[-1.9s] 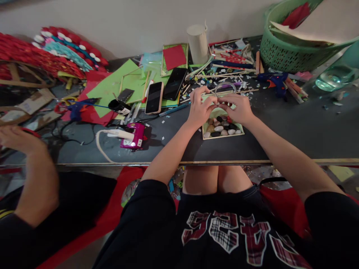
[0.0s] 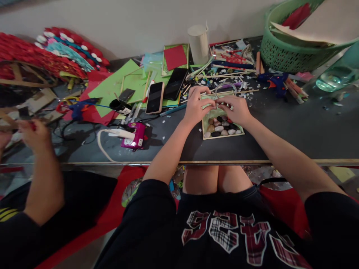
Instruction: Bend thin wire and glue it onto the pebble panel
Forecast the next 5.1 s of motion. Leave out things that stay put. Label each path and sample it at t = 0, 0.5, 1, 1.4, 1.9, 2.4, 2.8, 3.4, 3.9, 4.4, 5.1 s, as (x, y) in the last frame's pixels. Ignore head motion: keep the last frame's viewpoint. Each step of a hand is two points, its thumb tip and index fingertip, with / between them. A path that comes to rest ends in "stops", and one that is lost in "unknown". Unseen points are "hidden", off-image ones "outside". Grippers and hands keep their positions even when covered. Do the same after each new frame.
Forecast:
left hand: (219, 105)/(212, 105) (211, 101)/(210, 104) (204, 97)/(201, 92) (215, 106)/(216, 103) (216, 109)/(215, 106) (210, 117)/(211, 114) (209, 117)/(211, 115) (209, 119)/(210, 119) (210, 119)/(212, 115) (207, 107)/(210, 101) (212, 101)/(209, 85)
right hand: (219, 106)/(212, 105) (221, 101)/(216, 97) (218, 106)/(212, 102) (218, 105)/(211, 103) (216, 107)/(215, 107) (212, 115)/(211, 117) (213, 115)/(211, 117) (214, 118)/(217, 124) (228, 97)/(224, 102) (228, 103)/(225, 102) (230, 98)/(226, 95)

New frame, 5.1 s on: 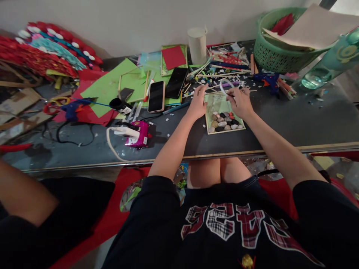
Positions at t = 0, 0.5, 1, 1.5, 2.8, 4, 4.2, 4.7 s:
left hand: (211, 99)/(208, 84) (217, 98)/(219, 86) (215, 100)/(222, 95) (219, 101)/(218, 102) (218, 98)/(220, 99) (190, 85)/(190, 87) (193, 87)/(193, 86) (194, 86)/(195, 87)
right hand: (229, 96)/(225, 93) (223, 97)/(221, 95) (222, 98)/(218, 96) (223, 102)/(220, 103) (220, 97)/(220, 97) (220, 98)/(223, 93) (223, 102)/(221, 92) (229, 98)/(227, 88)

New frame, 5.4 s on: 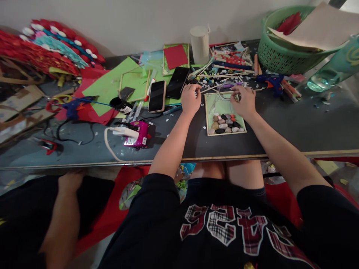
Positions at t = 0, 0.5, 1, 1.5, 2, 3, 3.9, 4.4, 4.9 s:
small white pebble: hidden hidden hidden hidden (219, 112) (219, 112) (221, 106) (222, 111) (225, 99)
left hand: (196, 92)/(200, 90) (196, 94)/(201, 92) (202, 94)/(204, 92) (206, 81)/(204, 83) (219, 115)/(219, 113) (221, 113)/(219, 112) (222, 108)/(220, 109) (220, 113)/(221, 113) (226, 100)/(226, 98)
right hand: (232, 99)/(230, 91) (232, 98)/(230, 90) (239, 101)/(236, 94) (237, 99)/(234, 93) (237, 98)/(233, 91) (233, 95)/(232, 91) (231, 95)/(232, 90) (228, 97)/(230, 92) (222, 105)/(226, 90)

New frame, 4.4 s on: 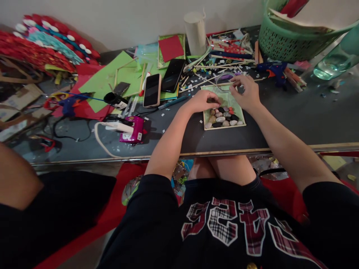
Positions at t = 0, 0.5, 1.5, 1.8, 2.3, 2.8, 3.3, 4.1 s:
small white pebble: (220, 104) (222, 91) (221, 87) stops
left hand: (219, 106)/(219, 106) (224, 91)/(224, 89) (224, 88)/(223, 85) (223, 89)/(222, 85) (224, 90)/(222, 84) (225, 90)/(223, 86) (224, 89)/(226, 85) (222, 88)/(224, 87)
right hand: (227, 88)/(229, 83) (220, 97)/(224, 81) (221, 91)/(221, 89) (221, 90)/(221, 89) (223, 89)/(220, 89) (217, 97)/(218, 83) (224, 87)/(224, 84) (225, 88)/(231, 72)

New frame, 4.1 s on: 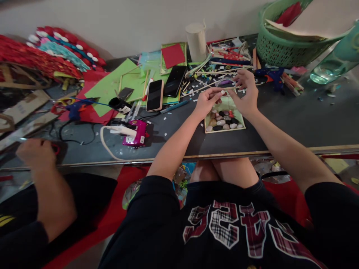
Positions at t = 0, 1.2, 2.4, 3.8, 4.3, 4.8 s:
right hand: (225, 92)/(230, 77) (221, 97)/(222, 87) (222, 97)/(223, 83) (223, 96)/(225, 74) (223, 96)/(225, 76) (223, 96)/(224, 80)

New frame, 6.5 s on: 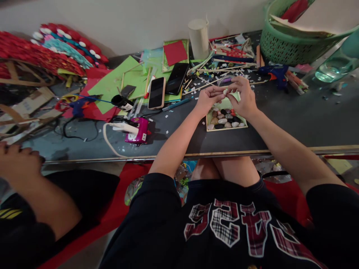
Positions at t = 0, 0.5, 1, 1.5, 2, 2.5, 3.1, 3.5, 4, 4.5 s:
small white pebble: (225, 92) (225, 92) (224, 92) (224, 94) (224, 93) (224, 93) (223, 93) (224, 95) (221, 92) (217, 89)
left hand: (226, 96)/(224, 91) (226, 97)/(223, 91) (227, 97)/(223, 92) (228, 98)/(224, 95) (229, 96)/(222, 94) (228, 97)/(222, 94) (229, 96)/(222, 94) (228, 98)/(222, 95) (226, 97)/(221, 92) (220, 92)/(217, 86)
right hand: (226, 96)/(226, 81) (226, 95)/(225, 89) (226, 94)/(225, 82) (224, 97)/(224, 85) (226, 95)/(227, 85) (226, 95)/(226, 88) (225, 96)/(227, 86) (224, 98)/(224, 87) (223, 99)/(222, 89) (251, 91)/(246, 83)

